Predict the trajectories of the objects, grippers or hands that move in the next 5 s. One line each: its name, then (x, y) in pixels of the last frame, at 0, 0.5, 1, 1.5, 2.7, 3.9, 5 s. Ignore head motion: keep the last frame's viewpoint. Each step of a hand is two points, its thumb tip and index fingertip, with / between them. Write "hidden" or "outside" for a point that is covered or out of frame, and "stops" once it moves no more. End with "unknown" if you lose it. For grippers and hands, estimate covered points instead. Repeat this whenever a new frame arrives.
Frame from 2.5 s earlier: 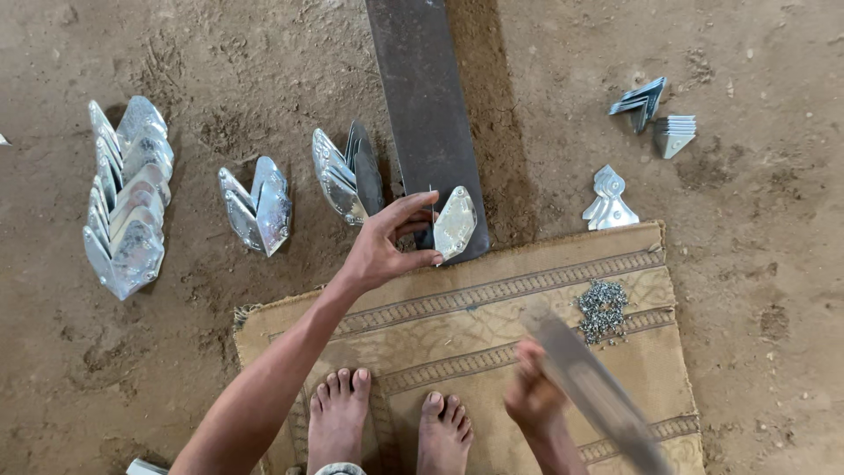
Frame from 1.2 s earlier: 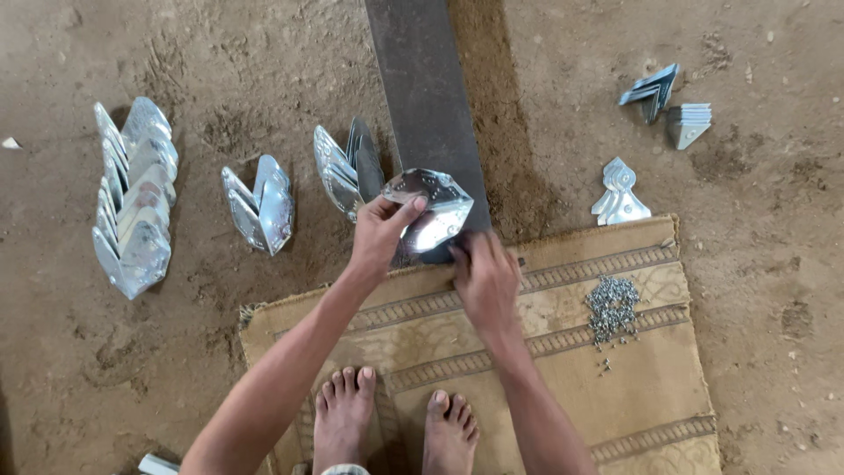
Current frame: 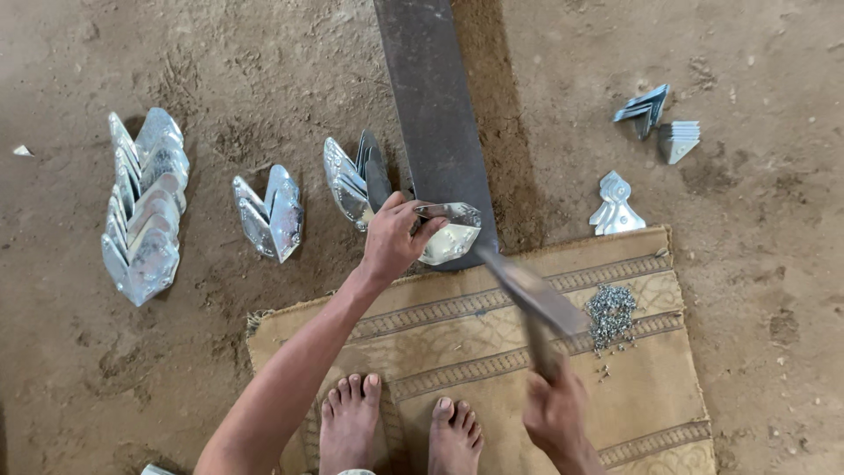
hammer with wooden handle: (535, 319) (624, 358) (505, 287) (551, 304) (493, 334) (493, 334) (601, 378)
shiny metal corner bracket: (446, 234) (447, 234) (446, 234) (448, 233) (377, 252) (359, 206) (359, 206)
shiny metal corner bracket: (273, 228) (273, 228) (273, 228) (273, 228) (273, 228) (442, 245) (440, 253)
left hand: (446, 223)/(435, 214) (445, 224)/(434, 217) (445, 222)/(435, 215) (445, 224)/(432, 219) (362, 227)/(356, 246) (433, 241)/(432, 209) (431, 240)/(439, 220)
right hand: (530, 367)/(535, 360) (570, 388)/(570, 371) (523, 361)/(529, 358) (548, 374)/(550, 367) (539, 344)/(545, 340) (469, 290)/(481, 275) (545, 386)/(550, 375)

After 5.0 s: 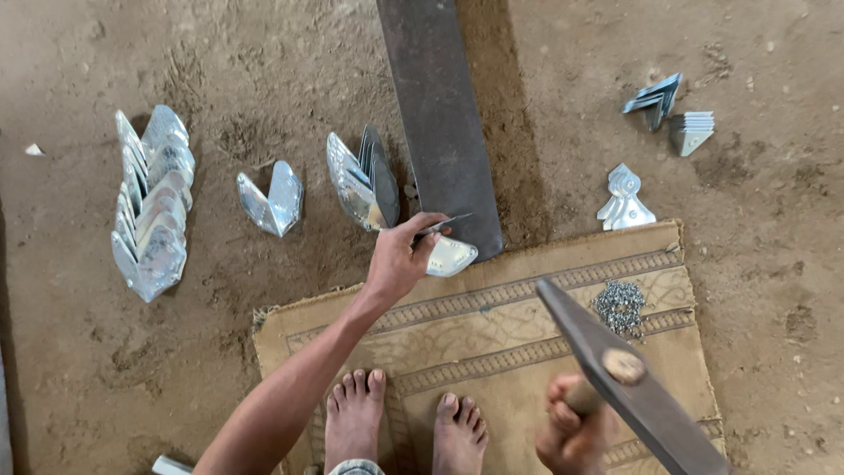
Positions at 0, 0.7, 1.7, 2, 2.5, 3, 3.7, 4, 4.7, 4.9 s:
hammer with wooden handle: (604, 377) (506, 300) (468, 331) (468, 331) (559, 354) (586, 347) (514, 302) (503, 342) stops
shiny metal corner bracket: (444, 248) (443, 241) (458, 232) (457, 230) (463, 232) (466, 232) (466, 228) (431, 260) (446, 239) (437, 215)
left hand: (436, 235)/(443, 215) (427, 232)/(433, 214) (441, 252)/(428, 194) (436, 236)/(427, 181) (451, 245)/(442, 188) (457, 248)/(448, 189) (452, 249)/(444, 192) (419, 243)/(404, 221) (428, 219)/(425, 216) (419, 204)/(425, 201)
right hand: (550, 382)/(556, 372) (507, 343)/(522, 329) (494, 304)/(491, 297) (478, 315)/(494, 296) (544, 396)/(545, 386) (549, 376)/(556, 362) (521, 357)/(531, 346) (574, 337)/(563, 331) (551, 309)/(551, 301) (469, 269)/(473, 262)

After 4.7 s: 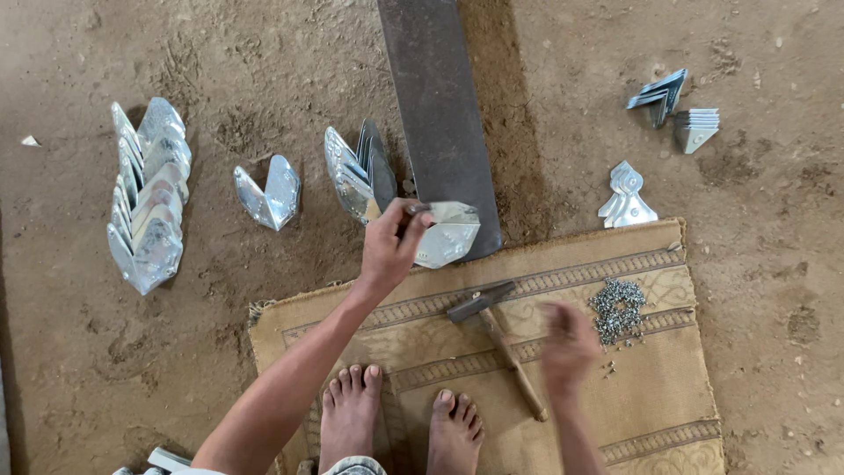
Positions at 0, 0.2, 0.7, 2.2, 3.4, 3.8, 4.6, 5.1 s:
hammer with wooden handle: (501, 340) (501, 340) (510, 338) (506, 337) (479, 336) (479, 336) (561, 350) (670, 395)
shiny metal corner bracket: (444, 235) (436, 211) (449, 231) (443, 239) (360, 194) stops
shiny metal corner bracket: (270, 201) (270, 201) (270, 201) (270, 201) (276, 189) (289, 186) (436, 240) (438, 241)
left hand: (426, 214)/(424, 212) (418, 200)/(424, 196) (441, 216)/(432, 216) (426, 223)/(420, 230) (291, 195)/(259, 164) (239, 187)/(269, 177) (426, 229)/(431, 209) (428, 228)/(436, 212)
right hand: (550, 306)/(550, 299) (467, 266)/(472, 259) (522, 388)/(527, 386) (509, 366)/(521, 360) (602, 337)/(604, 331) (477, 285)/(478, 277) (551, 395)/(547, 386) (607, 412)/(612, 384)

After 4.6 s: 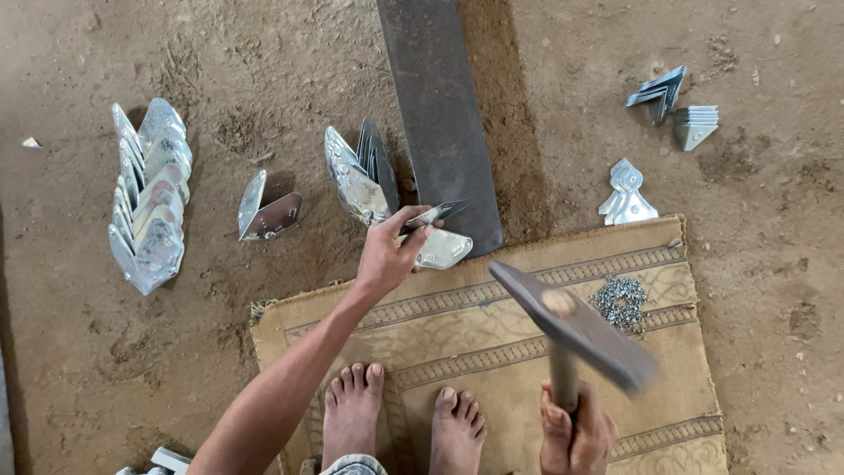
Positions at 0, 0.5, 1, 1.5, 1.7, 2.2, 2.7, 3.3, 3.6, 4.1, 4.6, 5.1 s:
hammer with wooden handle: (563, 346) (673, 386) (515, 323) (522, 334) (522, 334) (527, 328) (533, 324) (582, 355) (565, 315) (519, 333) (493, 330) (493, 330)
shiny metal corner bracket: (437, 239) (439, 240) (448, 244) (466, 227) (465, 223) (451, 218) (464, 224) (467, 222) (469, 221) (459, 221) (429, 242) (374, 186)
left hand: (427, 229)/(432, 208) (429, 227)/(436, 211) (448, 286)/(424, 224) (459, 268)/(451, 191) (455, 261)/(444, 181) (431, 234)/(415, 169) (454, 256)/(443, 179) (458, 259)/(451, 183) (459, 261)/(454, 186) (449, 260)/(432, 201) (421, 233)/(416, 228) (372, 191)/(371, 189)
right hand: (553, 393)/(549, 384) (610, 409)/(613, 381) (547, 357)/(552, 353) (604, 325)/(610, 321) (622, 327)/(628, 330) (474, 264)/(477, 256) (531, 392)/(531, 389) (550, 384)/(554, 377) (573, 358)/(592, 354) (509, 357)/(534, 339) (584, 328)/(585, 315) (484, 296)/(486, 288)

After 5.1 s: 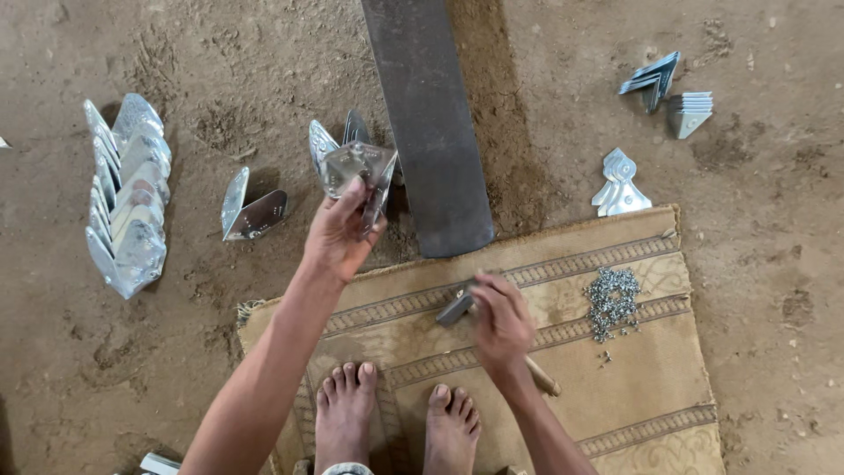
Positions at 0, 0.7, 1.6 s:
hammer with wooden handle: (475, 321) (513, 325) (557, 344)
shiny metal corner bracket: (363, 181) (441, 230) (443, 230)
left hand: (360, 186)/(360, 184) (439, 218)/(431, 204) (450, 214)/(440, 204)
right hand: (477, 290)/(479, 283) (533, 385)/(533, 383) (524, 335)/(529, 339)

